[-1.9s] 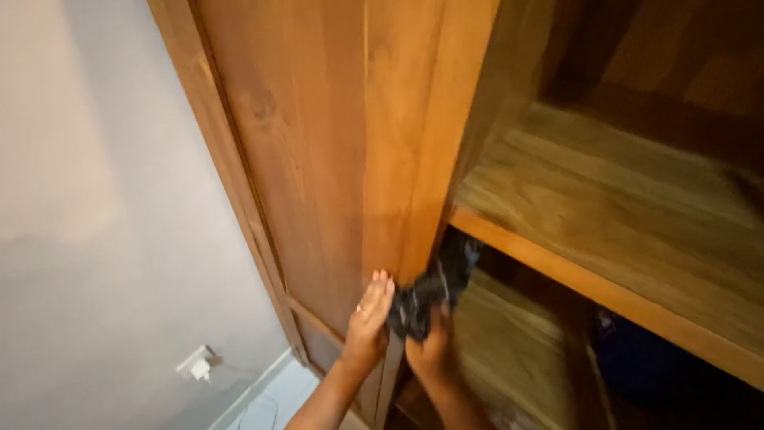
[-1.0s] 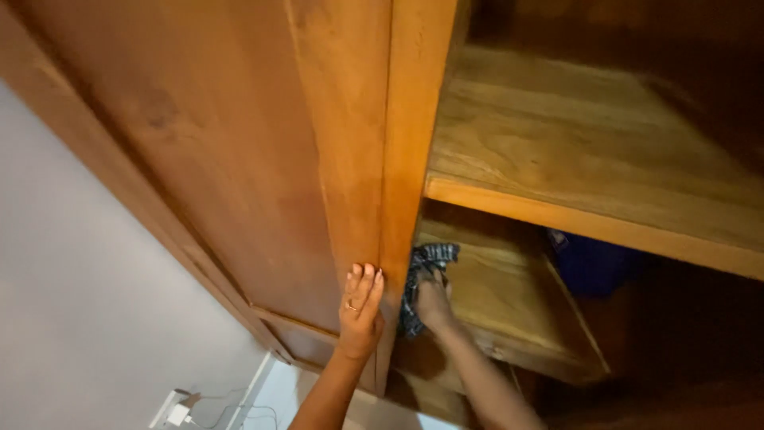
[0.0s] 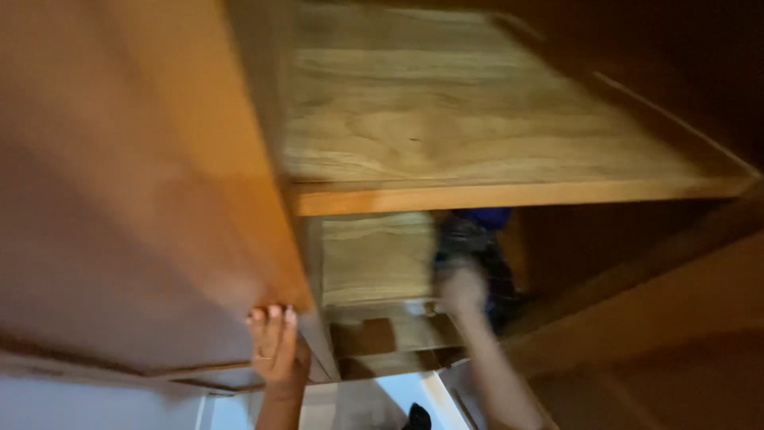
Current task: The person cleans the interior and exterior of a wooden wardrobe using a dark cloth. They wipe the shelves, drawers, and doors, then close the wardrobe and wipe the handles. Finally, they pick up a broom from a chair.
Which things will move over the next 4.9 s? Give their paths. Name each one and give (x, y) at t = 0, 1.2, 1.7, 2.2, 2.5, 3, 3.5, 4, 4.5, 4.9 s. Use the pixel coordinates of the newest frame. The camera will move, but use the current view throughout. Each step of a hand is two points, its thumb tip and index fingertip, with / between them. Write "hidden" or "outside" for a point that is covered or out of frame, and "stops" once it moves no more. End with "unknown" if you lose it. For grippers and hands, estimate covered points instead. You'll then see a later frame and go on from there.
dark plaid cloth: (473, 263) (433, 312) (402, 318) (378, 323) (422, 333) (419, 331) (439, 383) (488, 421) (505, 420) (549, 420)
wooden drawer: (400, 311) (400, 311) (400, 311) (400, 311) (419, 316) (423, 315) (443, 328) (501, 342) (485, 346) (485, 346)
white booklet in clear plastic bag: hidden hidden hidden hidden hidden hidden (437, 286) (437, 286) (443, 292) (446, 317)
left hand: (289, 323)/(292, 313) (288, 314)/(290, 300) (288, 316)/(292, 302) (291, 323)/(300, 309) (290, 324)/(298, 311) (296, 317)/(302, 306) (297, 329)/(299, 310) (471, 349)/(491, 314) (460, 333)/(472, 313) (457, 350)/(475, 335)
right hand: (441, 289)/(450, 276) (459, 296)/(441, 294) (428, 303)/(413, 295) (410, 288)/(399, 293) (440, 303)/(425, 305) (438, 300)/(425, 303) (462, 353)/(456, 355) (504, 389)/(497, 384) (521, 400)/(516, 398) (553, 390)/(545, 387)

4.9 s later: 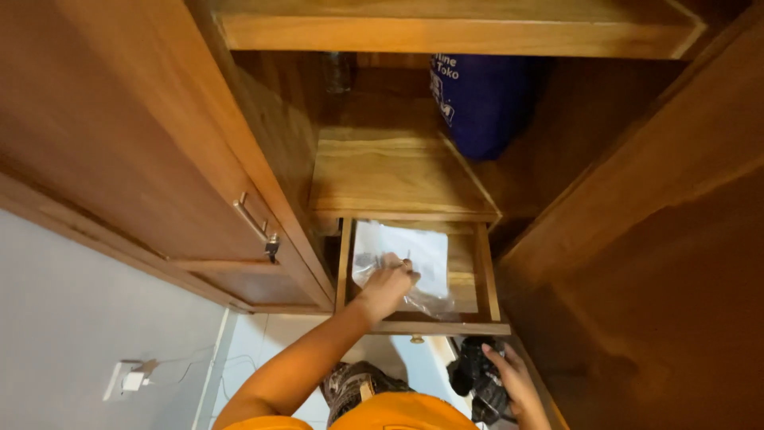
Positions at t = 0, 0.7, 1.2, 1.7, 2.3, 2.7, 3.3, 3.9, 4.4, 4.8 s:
dark plaid cloth: (477, 375) (465, 383) (448, 347) (404, 296) (382, 269) (355, 296) (340, 298) (381, 280) (417, 262) (414, 305)
wooden drawer: (420, 281) (420, 281) (420, 281) (395, 294) (393, 296) (396, 293) (390, 288) (382, 291) (382, 285) (376, 286)
white booklet in clear plastic bag: (403, 265) (405, 161) (374, 170) (365, 185) stops
left hand: (394, 283)/(415, 274) (378, 163)/(409, 146) (372, 208)/(390, 181) (326, 315)/(316, 280) (309, 319)/(309, 278) (311, 321)/(307, 280) (307, 319)/(304, 277) (301, 319)/(305, 279) (301, 315)/(302, 278) (297, 311)/(300, 279)
right hand: (487, 347)/(483, 346) (481, 362)/(474, 358) (462, 316)/(466, 316) (389, 256)/(411, 243) (374, 273)/(385, 237) (368, 306)/(341, 288) (359, 318)/(323, 298) (389, 308)/(372, 287) (396, 249)/(413, 232) (397, 312)/(412, 312)

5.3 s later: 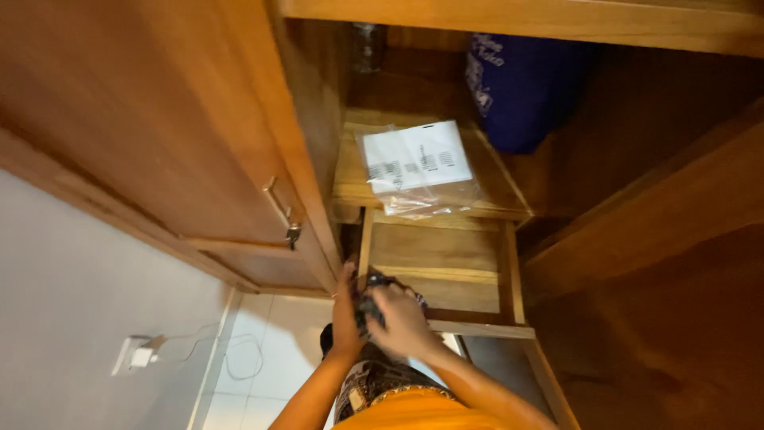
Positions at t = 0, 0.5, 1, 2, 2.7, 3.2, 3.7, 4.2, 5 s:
dark plaid cloth: (380, 302) (527, 312) (522, 301) (495, 314) (506, 305) (499, 302) (518, 295) (540, 299) (526, 335)
wooden drawer: (439, 272) (452, 272) (460, 277) (491, 275) stops
white booklet in clear plastic bag: (418, 166) (418, 166) (418, 166) (430, 164) (445, 174) (449, 185) (466, 221) (472, 252) (474, 254)
left hand: (358, 292)/(350, 264) (424, 315)/(419, 290) (434, 333)/(433, 313) (404, 190)/(404, 202) (401, 189)/(402, 191) (415, 198)/(416, 203) (421, 238)/(415, 226) (424, 261)/(415, 249) (423, 264)/(399, 222)
right hand: (375, 317)/(370, 297) (507, 349)/(508, 328) (504, 327)/(508, 304) (505, 308)/(500, 297) (514, 298)/(508, 288) (507, 297)/(503, 283) (538, 291)/(532, 273) (573, 299)/(562, 274) (565, 324)/(555, 297)

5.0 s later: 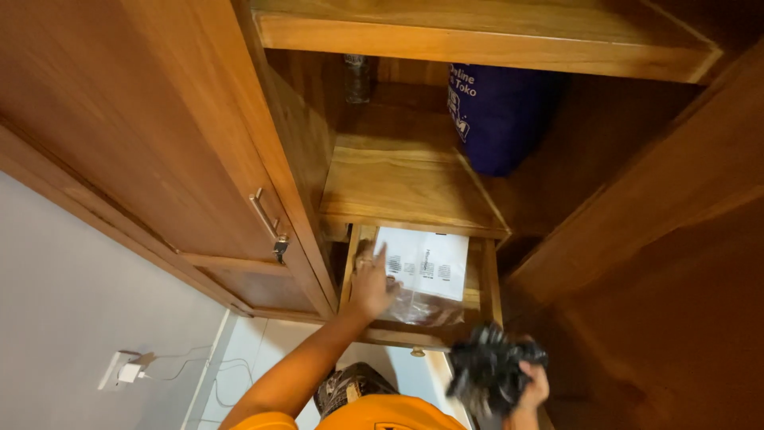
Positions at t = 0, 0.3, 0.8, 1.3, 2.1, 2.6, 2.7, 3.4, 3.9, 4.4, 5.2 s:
dark plaid cloth: (492, 373) (468, 390) (467, 370) (466, 379) (447, 388) (429, 388) (430, 386) (500, 285) (449, 281) (391, 263) (486, 145)
wooden drawer: (423, 291) (431, 290) (437, 288) (435, 264) (425, 254) stops
white booklet in clear plastic bag: (421, 271) (430, 258) (430, 258) (430, 258) hidden hidden hidden hidden hidden hidden hidden
left hand: (396, 286)/(379, 244) (400, 372)/(411, 325) (407, 329)/(419, 302) (414, 271)/(403, 221) (412, 252)/(401, 210) (413, 250)/(405, 211) (413, 248)/(407, 209) (391, 238)/(393, 213) (393, 227)/(400, 213) (391, 221)/(393, 204) (326, 241)/(324, 203)
right hand: (531, 365)/(525, 338) (474, 382)/(470, 369) (471, 359)/(470, 351) (470, 366)/(466, 359) (449, 378)/(443, 370) (431, 376)/(426, 370) (431, 374)/(427, 366) (486, 252)/(517, 270) (453, 253)/(474, 275) (418, 235)/(401, 227) (541, 175)/(611, 143)

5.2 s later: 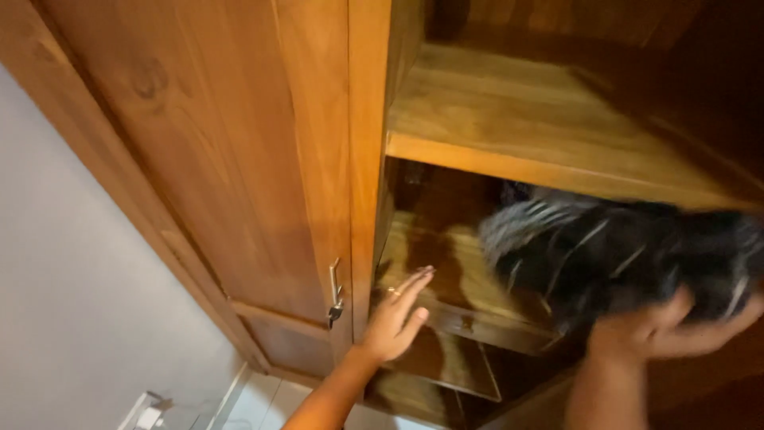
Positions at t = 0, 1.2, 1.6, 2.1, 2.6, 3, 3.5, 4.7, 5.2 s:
dark plaid cloth: (615, 260) (642, 213) (532, 164) (656, 172) (536, 151) (501, 164) (584, 178) (666, 215) (575, 166)
left hand: (427, 308)/(429, 272) (457, 203)/(459, 161) (479, 203)/(468, 158) (484, 196)/(480, 168) (463, 204)/(460, 190) (429, 198)/(429, 186) (469, 184)/(469, 153) (457, 171)/(461, 149) (454, 163)/(459, 144)
right hand: (677, 299)/(741, 286) (662, 156)/(680, 169) (451, 126)/(471, 117) (571, 127)/(590, 123) (440, 127)/(444, 97) (435, 170)/(450, 134) (510, 151)/(531, 158) (638, 157)/(656, 155) (532, 174)/(581, 152)

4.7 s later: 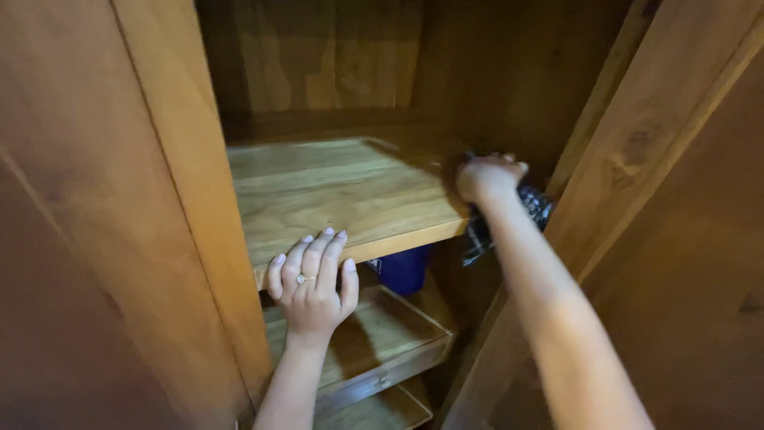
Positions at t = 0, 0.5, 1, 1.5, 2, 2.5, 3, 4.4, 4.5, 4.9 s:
dark plaid cloth: (507, 213) (442, 210) (422, 240) (409, 258) (532, 216) (445, 313) outside outside outside outside
right wooden wardrobe door: (668, 263) (668, 263) (668, 263) (668, 263) (668, 263) (668, 263) (668, 263) (756, 384) (710, 358) (652, 249)
left hand: (347, 257)/(341, 235) (341, 251)/(337, 231) (291, 356)/(290, 352) (305, 343)/(277, 320) (290, 338)/(266, 321) (295, 339)/(286, 314) (334, 365)/(302, 332) outside outside (532, 368)/(502, 336)
right hand: (469, 177)/(478, 170) (411, 229)/(441, 196) (379, 257)/(398, 222) (374, 275)/(384, 244) (515, 216)/(553, 194) (462, 288)/(463, 275) outside outside outside (528, 422)/(530, 409)

